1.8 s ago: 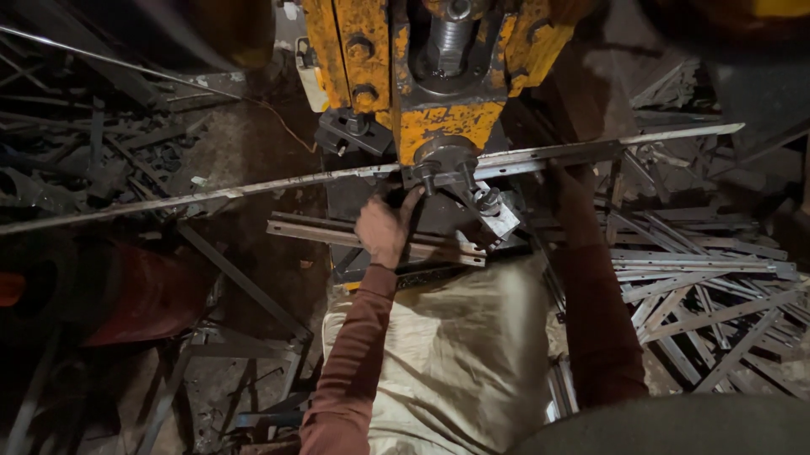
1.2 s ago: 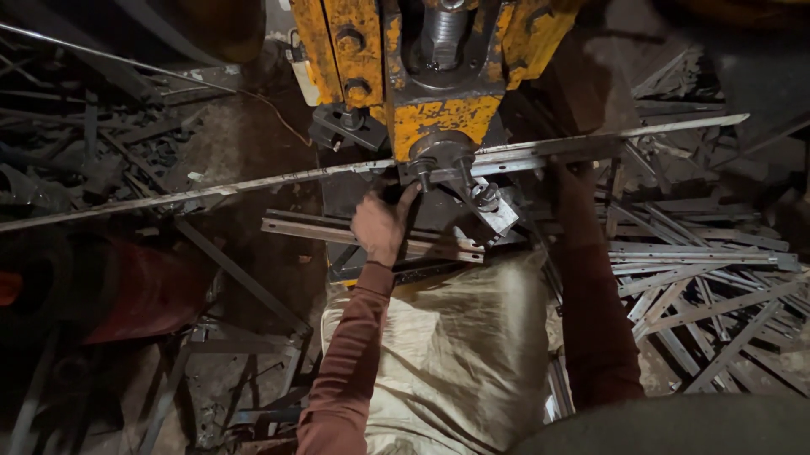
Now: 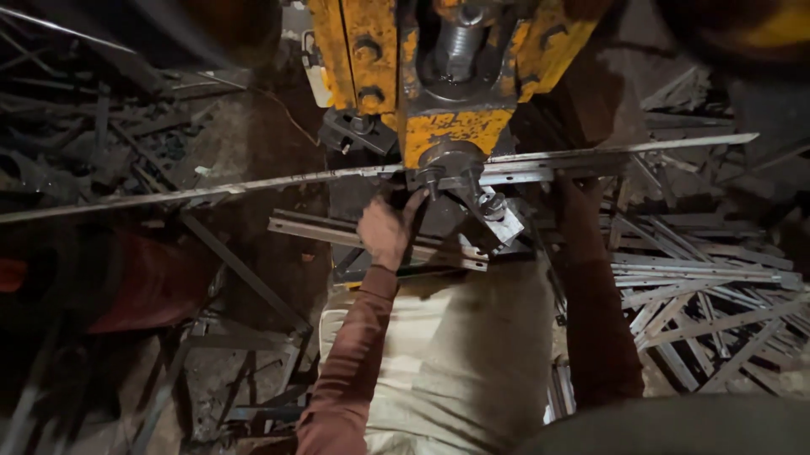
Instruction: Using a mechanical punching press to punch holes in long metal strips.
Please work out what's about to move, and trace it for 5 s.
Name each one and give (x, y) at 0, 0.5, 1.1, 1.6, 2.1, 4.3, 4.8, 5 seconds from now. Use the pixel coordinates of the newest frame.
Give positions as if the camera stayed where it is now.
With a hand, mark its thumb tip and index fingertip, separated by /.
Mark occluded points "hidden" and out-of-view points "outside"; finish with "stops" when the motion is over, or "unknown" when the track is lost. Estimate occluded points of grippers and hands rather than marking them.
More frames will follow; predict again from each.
punched steel angle strip: (524, 171) (526, 172) (526, 169) (528, 164) (541, 164) (624, 432) (627, 424) (625, 425)
left hand: (426, 194)/(396, 195) (426, 192)/(396, 197) (429, 193)/(396, 206) (427, 191)/(401, 203) (424, 191)/(397, 210) outside (324, 381)/(308, 364) (328, 374)/(314, 359)
right hand: (559, 171)/(566, 162) (557, 172)/(564, 162) (559, 169)/(568, 157) (559, 162)/(566, 154) (575, 164)/(586, 155) outside outside outside

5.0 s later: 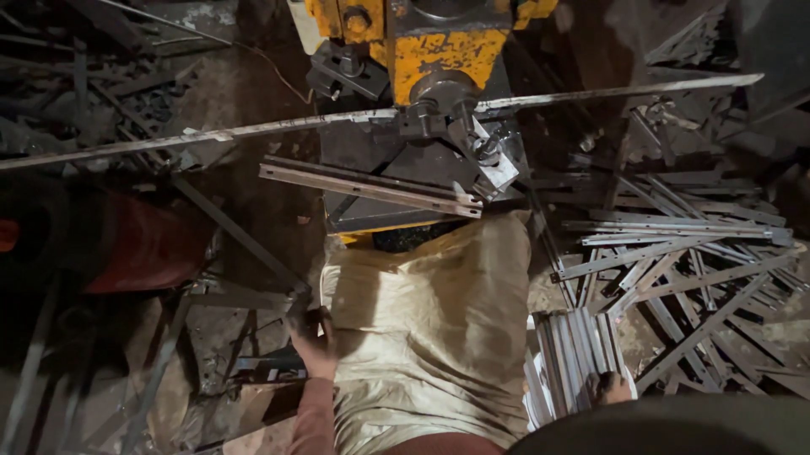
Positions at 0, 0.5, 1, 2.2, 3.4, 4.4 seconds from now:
punched steel angle strip: (604, 360) (603, 332) (617, 347) (610, 375) hidden hidden
gray steel angle strip: (304, 316) (314, 306) (337, 315) (396, 308) (316, 146) (314, 145)
left hand: (321, 310)/(306, 296) (328, 301)/(303, 289) (352, 302)/(341, 297) (400, 306)/(403, 295) (332, 141)/(328, 140) (333, 137)/(319, 134)
right hand: (620, 432)/(644, 419) (603, 337)/(618, 328) (601, 306)/(612, 297) (628, 315)/(644, 316) (394, 191)/(418, 146) (392, 189)/(416, 142)

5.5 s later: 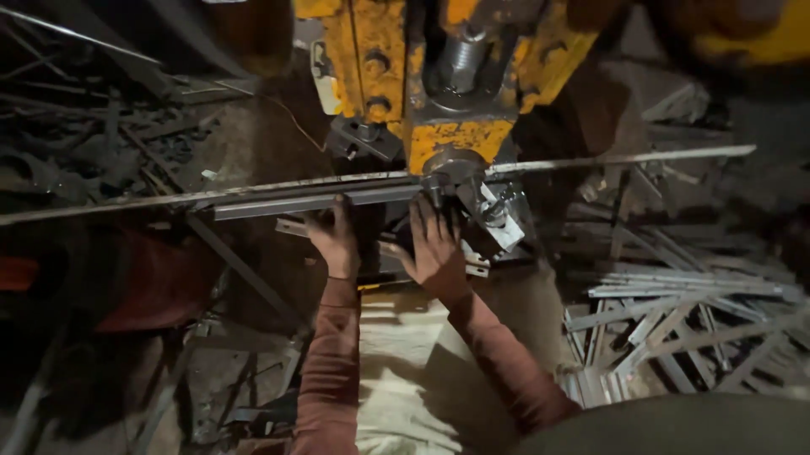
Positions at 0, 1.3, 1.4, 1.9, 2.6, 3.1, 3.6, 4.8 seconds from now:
gray steel angle strip: (321, 202) (334, 201) (342, 198) (375, 194) (405, 192) stops
left hand: (338, 197)/(326, 190) (342, 194)/(345, 198) (343, 193)/(352, 201) (308, 203)/(293, 200) (337, 195)/(343, 201) stops
right hand: (392, 245)/(415, 201) (394, 241)/(420, 195) (396, 236)/(425, 192) (415, 223)/(449, 187) (414, 227)/(439, 193) stops

